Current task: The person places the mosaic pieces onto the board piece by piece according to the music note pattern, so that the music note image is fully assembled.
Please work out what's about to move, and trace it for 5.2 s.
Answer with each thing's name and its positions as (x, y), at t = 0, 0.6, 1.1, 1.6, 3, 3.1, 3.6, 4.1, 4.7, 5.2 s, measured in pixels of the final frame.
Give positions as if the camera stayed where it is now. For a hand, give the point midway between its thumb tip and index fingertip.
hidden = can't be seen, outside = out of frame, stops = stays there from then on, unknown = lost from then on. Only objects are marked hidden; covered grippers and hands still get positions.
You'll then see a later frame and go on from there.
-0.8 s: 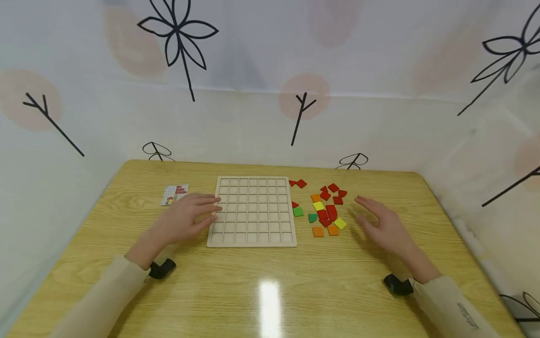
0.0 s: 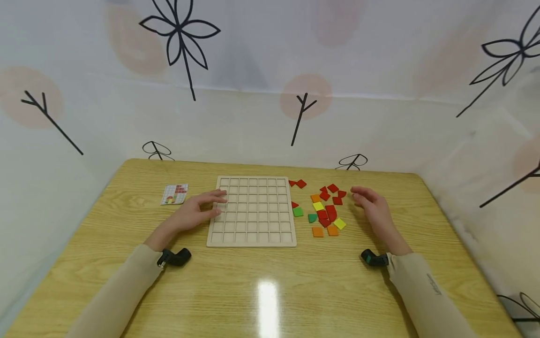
red square tile: (337, 201) (337, 201) (337, 201) (337, 201) (341, 199) (338, 197) (299, 187) (269, 180) (255, 181) (254, 182)
right hand: (363, 191) (349, 198) (347, 202) (346, 203) (347, 200) (343, 197) (306, 188) (275, 182) (261, 183) (261, 183)

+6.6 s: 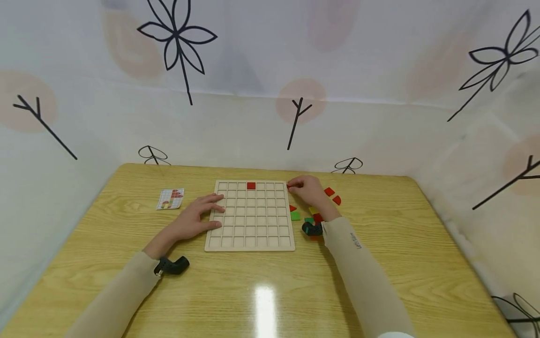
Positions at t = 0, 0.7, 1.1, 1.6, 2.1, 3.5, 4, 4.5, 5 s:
red triangle tile: (289, 187) (292, 186) (298, 185) (297, 182) (287, 183) (262, 186) stops
right hand: (296, 186) (298, 188) (299, 187) (299, 184) (292, 183) (267, 186) stops

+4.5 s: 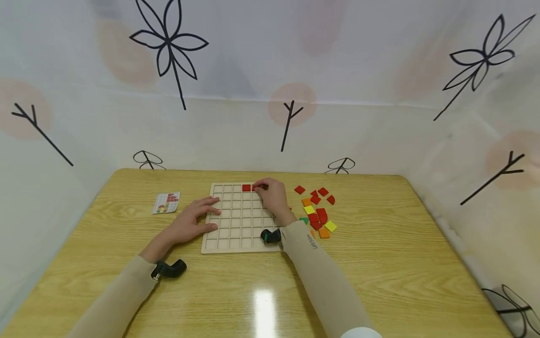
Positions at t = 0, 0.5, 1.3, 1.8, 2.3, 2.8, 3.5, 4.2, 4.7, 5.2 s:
red square tile: (300, 190) (300, 190) (300, 190) (300, 190) (300, 190) (298, 190) (299, 188) (285, 186) (265, 189) (255, 193)
right hand: (261, 188) (261, 188) (264, 185) (287, 180) (305, 186) (305, 190) (305, 189) (291, 187) (272, 191) (262, 194)

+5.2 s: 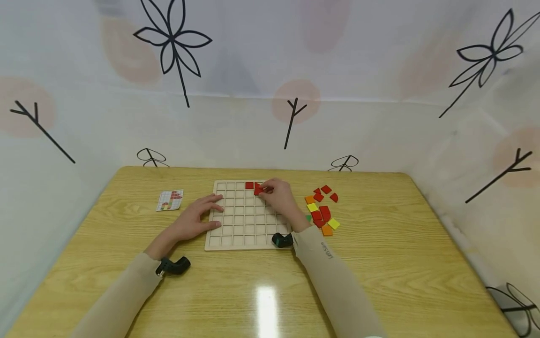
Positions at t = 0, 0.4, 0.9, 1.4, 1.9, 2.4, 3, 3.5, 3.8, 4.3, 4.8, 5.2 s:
red square tile: (327, 189) (327, 189) (327, 189) (327, 189) (327, 189) (327, 189) (327, 189) (330, 190) (332, 189) (335, 188) (326, 183) (302, 182)
right hand: (265, 192) (258, 194) (257, 195) (257, 194) (260, 191) (281, 182) (335, 188) (339, 188) (339, 188) (341, 186) (334, 182) (311, 182)

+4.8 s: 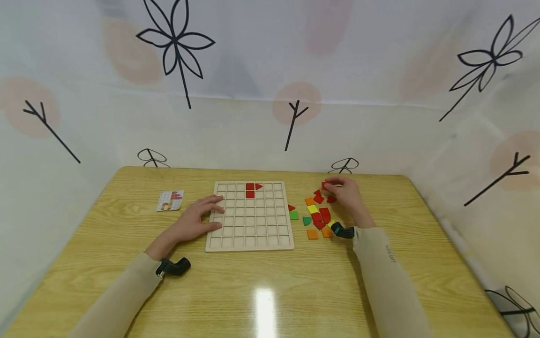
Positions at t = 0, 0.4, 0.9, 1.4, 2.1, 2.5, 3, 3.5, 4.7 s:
red square tile: (326, 185) (302, 184) (271, 189) (261, 193) stops
right hand: (334, 183) (311, 183) (278, 190) (269, 194) (268, 194) (267, 194) (274, 188) (299, 190) (299, 211)

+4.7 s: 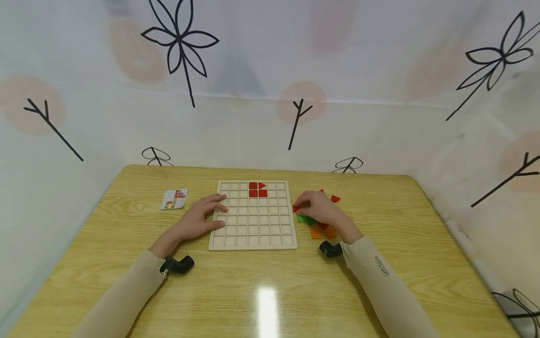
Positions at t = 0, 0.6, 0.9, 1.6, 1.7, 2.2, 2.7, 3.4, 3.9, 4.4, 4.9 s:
red triangle tile: (295, 208) (295, 204) (294, 200) (283, 195) (279, 195) (272, 192) stops
right hand: (303, 210) (301, 207) (298, 205) (288, 197) (285, 195) (276, 191) (276, 193) (277, 193) (287, 189) (330, 196) (338, 208)

